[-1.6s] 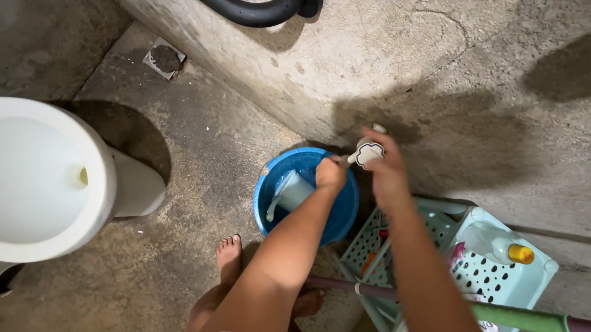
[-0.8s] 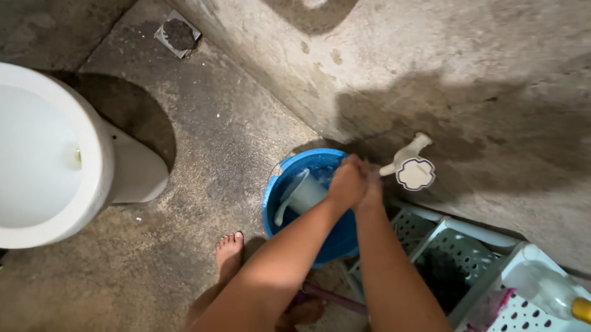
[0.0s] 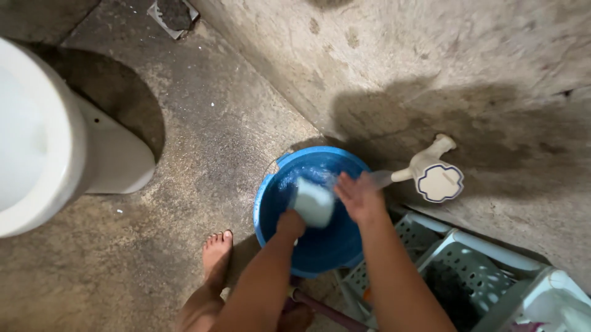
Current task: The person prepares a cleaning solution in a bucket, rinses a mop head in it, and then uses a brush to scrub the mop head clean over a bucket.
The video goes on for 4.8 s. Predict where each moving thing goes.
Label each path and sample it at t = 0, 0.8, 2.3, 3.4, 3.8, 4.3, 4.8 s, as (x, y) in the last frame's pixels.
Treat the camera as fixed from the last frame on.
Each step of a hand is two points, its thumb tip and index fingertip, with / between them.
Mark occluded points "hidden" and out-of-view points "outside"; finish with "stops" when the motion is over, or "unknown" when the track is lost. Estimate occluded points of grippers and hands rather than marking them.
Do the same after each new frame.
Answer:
blue plastic bucket: (316, 212) (316, 212) (316, 212) (316, 212) (306, 210) (309, 207) (180, 276)
mint green water dipper: (313, 203) (347, 209) (357, 216) (354, 221) (352, 218) (340, 227) (254, 267)
left hand: (299, 222)/(295, 218) (335, 248)/(324, 225) (273, 243)/(273, 230) (432, 198)/(455, 173) (275, 241)/(277, 225) (279, 252)/(275, 255) (182, 318)/(185, 315)
right hand: (361, 174)/(357, 174) (348, 222)/(321, 226) (353, 257)/(343, 259) (352, 254)/(341, 260) (350, 255)/(343, 260) (347, 265)/(341, 272) (294, 297)/(295, 308)

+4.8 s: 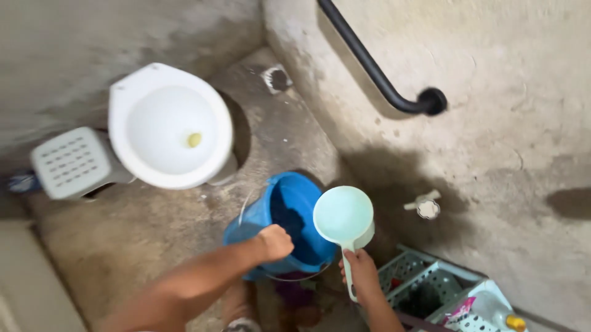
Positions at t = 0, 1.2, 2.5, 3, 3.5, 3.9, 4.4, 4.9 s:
blue plastic bucket: (284, 227) (106, 244) (103, 229) (179, 230) (314, 215) (349, 218) (353, 211) (357, 204)
mint green water dipper: (344, 217) (204, 163) (212, 165) (272, 194) (364, 239) (377, 239) (381, 240) (375, 229)
left hand: (279, 250)/(279, 251) (116, 220)/(127, 217) (142, 192)/(151, 192) (207, 218)/(215, 216) (298, 241)/(296, 243) (319, 248)/(316, 249) (330, 239)/(330, 238) (424, 221)/(435, 210)
right hand: (345, 250)/(343, 257) (221, 196)/(226, 206) (226, 200)/(230, 210) (280, 233)/(279, 240) (353, 274)/(350, 279) (362, 271)/(360, 277) (366, 268)/(364, 272) (365, 256)/(361, 263)

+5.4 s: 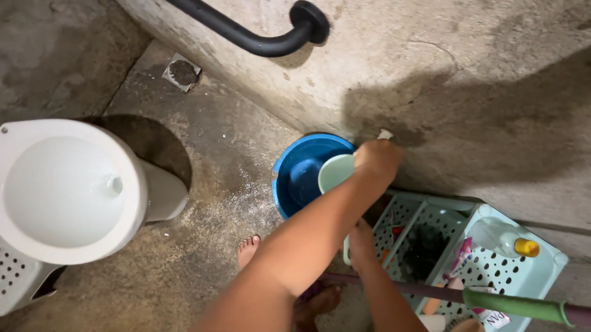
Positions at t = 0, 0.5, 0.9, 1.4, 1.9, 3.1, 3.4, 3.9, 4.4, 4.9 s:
mint green water dipper: (342, 181) (350, 176) (356, 178) (353, 178) (347, 181) (343, 173) (337, 183) (337, 222) (346, 220) (345, 238)
pink Surf detergent sachet: (460, 255) (460, 255) (460, 255) (460, 255) (460, 255) (460, 255) (460, 255) (458, 262) (455, 269) (418, 310)
left hand: (385, 164)/(385, 160) (348, 165)/(348, 167) (355, 164)/(354, 164) (340, 187)/(319, 187) (333, 195)/(338, 200) (328, 185)/(335, 198) (321, 195)/(329, 207) (313, 232)/(321, 245) (332, 244)/(334, 255) (354, 300)/(347, 286)
right hand: (346, 214)/(339, 222) (342, 213)/(343, 220) (346, 216)/(349, 222) (340, 216)/(341, 221) (345, 204)/(351, 200) (367, 160)/(377, 153) (365, 155)/(385, 153) (460, 242)/(460, 222) (474, 258)/(474, 248) (441, 320)/(445, 312)

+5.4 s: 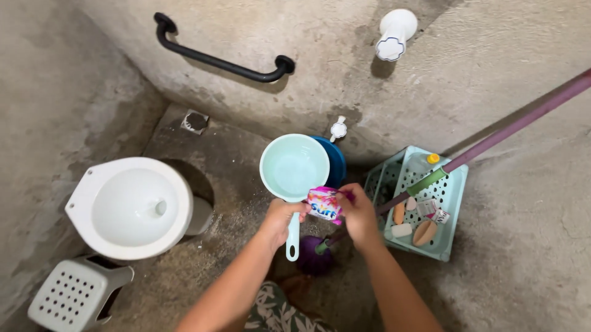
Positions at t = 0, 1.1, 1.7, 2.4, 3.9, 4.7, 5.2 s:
mint green water dipper: (295, 167) (242, 139) (277, 159) (279, 158) (316, 154) (332, 162) (364, 181)
pink Surf detergent sachet: (326, 205) (299, 167) (303, 157) (293, 156) (365, 151) (410, 176) (442, 204)
left hand: (308, 206)/(307, 202) (250, 183)/(257, 181) (275, 197)/(277, 199) (275, 197)/(277, 201) (310, 191)/(312, 195) (328, 190)/(329, 195) (359, 204)/(357, 205)
right hand: (338, 195)/(338, 193) (313, 179)/(310, 167) (313, 166)/(338, 152) (307, 163)/(331, 148) (382, 159)/(387, 154) (415, 190)/(406, 182) (437, 221)/(431, 215)

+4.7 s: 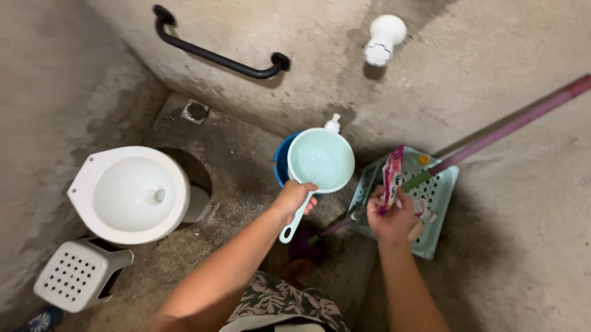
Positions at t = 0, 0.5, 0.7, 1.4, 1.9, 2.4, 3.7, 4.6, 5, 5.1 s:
mint green water dipper: (320, 160) (352, 179) (361, 173) (356, 165) (332, 163) (303, 151) (315, 183) (328, 253) (326, 263) (322, 262)
pink Surf detergent sachet: (392, 177) (425, 205) (425, 195) (422, 169) stops
left hand: (315, 187)/(317, 192) (346, 201)/(345, 202) (355, 194)/(354, 196) (352, 185)/(352, 189) (329, 183)/(329, 187) (300, 171)/(302, 176) (295, 184)/(294, 188) (326, 256)/(335, 251) (319, 270)/(326, 264) (318, 270)/(334, 263)
right hand: (400, 190)/(392, 182) (424, 219)/(419, 213) (418, 209)/(416, 203) (416, 186)/(413, 182) (389, 183)/(394, 178) (328, 134)/(334, 122) (313, 202)/(311, 197) (324, 276)/(335, 265) (318, 287)/(328, 274) (315, 286)/(326, 273)

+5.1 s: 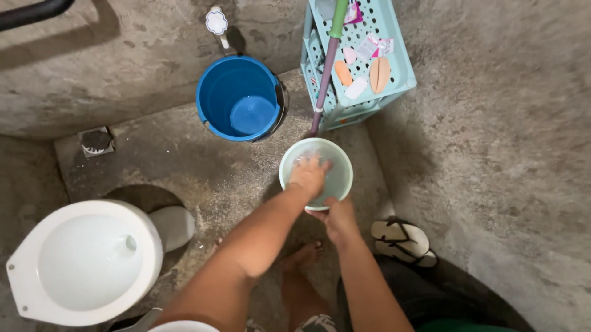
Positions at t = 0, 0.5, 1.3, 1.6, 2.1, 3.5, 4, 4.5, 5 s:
mint green water dipper: (316, 173) (296, 179) (372, 128) (390, 127) (389, 144) (268, 168) (265, 165) (250, 178) (250, 178)
peach oval scrub brush: (380, 75) (380, 75) (380, 75) (380, 75) (381, 71) (267, 161) (269, 164) (256, 179) (256, 179)
left hand: (319, 185)/(330, 167) (303, 199)/(307, 183) (365, 144)/(367, 137) (392, 117)/(390, 120) (397, 85)/(388, 81) (270, 166)/(272, 161) (266, 170)/(269, 166) (262, 145)/(261, 143) (227, 65)/(217, 53)
right hand: (324, 200)/(328, 181) (304, 206)/(312, 186) (375, 155)/(380, 135) (390, 153)/(390, 140) (388, 168)/(390, 155) (280, 176)/(278, 164) (278, 170)/(277, 164) (264, 142)/(260, 132) (242, 101)/(238, 83)

